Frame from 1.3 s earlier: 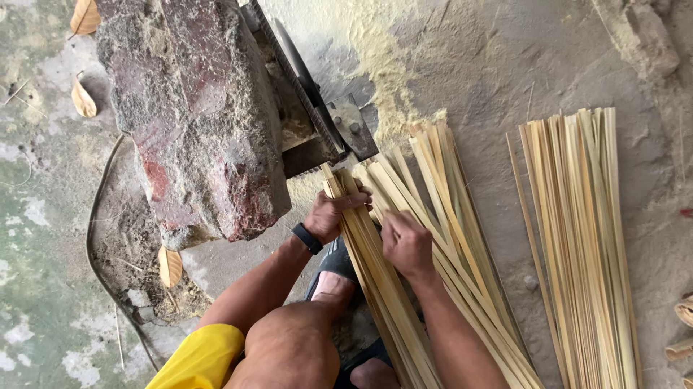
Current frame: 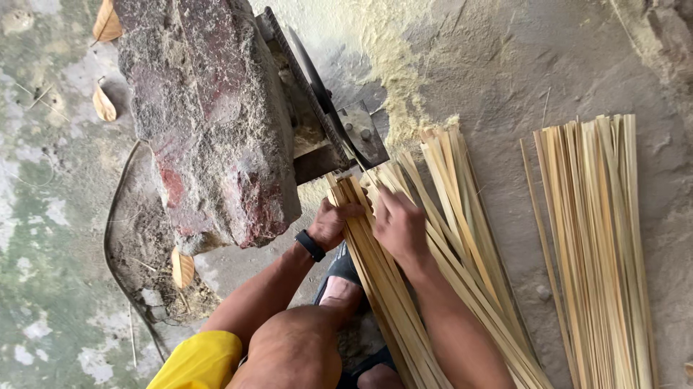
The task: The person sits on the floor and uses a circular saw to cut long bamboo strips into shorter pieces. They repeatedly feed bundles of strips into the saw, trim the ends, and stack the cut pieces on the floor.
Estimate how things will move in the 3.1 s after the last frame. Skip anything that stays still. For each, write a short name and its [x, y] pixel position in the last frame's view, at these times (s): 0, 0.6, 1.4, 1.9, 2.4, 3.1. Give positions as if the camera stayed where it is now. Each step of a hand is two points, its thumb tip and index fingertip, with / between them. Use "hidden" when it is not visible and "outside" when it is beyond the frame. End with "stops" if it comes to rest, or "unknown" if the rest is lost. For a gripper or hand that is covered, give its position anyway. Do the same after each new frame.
single bamboo strip: [381, 191] [386, 205] [373, 192] [392, 231] [385, 204] [388, 226]
right hand: [377, 198]/[375, 191] [389, 205]/[388, 192] [370, 185]/[371, 180] [391, 238]/[396, 220] [383, 201]/[382, 198] [391, 232]/[394, 223]

